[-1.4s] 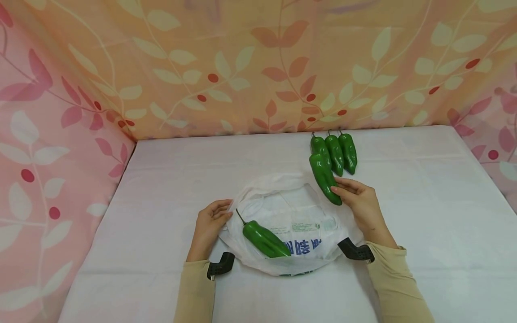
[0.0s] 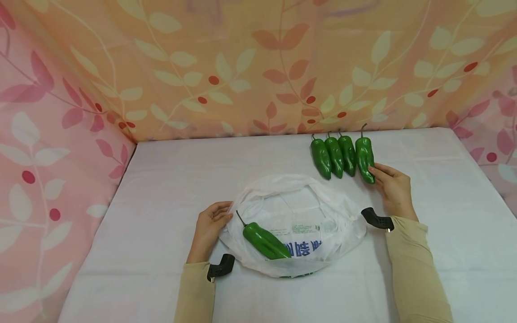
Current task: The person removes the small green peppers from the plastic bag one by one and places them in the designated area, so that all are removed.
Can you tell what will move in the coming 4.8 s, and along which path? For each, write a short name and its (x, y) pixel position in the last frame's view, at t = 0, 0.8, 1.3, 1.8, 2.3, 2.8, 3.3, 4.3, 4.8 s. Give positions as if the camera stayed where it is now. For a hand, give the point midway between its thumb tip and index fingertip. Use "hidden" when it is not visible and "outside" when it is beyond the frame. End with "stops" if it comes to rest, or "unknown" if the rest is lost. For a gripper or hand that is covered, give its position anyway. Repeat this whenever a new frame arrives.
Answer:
right hand: (372, 166) (370, 157) (366, 156) (365, 157) (367, 159) (372, 165) (360, 172) (298, 214) (279, 237)

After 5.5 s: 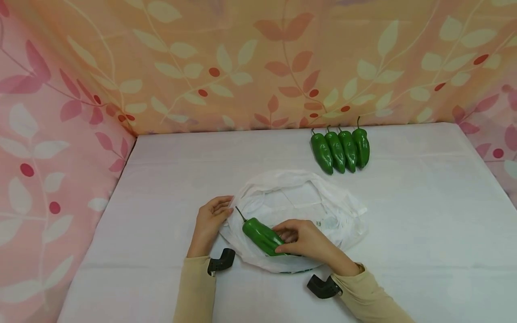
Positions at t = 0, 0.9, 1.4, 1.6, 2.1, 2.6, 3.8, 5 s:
green pepper: (265, 237) (274, 223) (276, 222) (277, 220) (288, 211) (299, 203) (333, 181) (371, 154)
right hand: (273, 243) (279, 228) (281, 226) (284, 223) (294, 214) (307, 205) (342, 183) (378, 157)

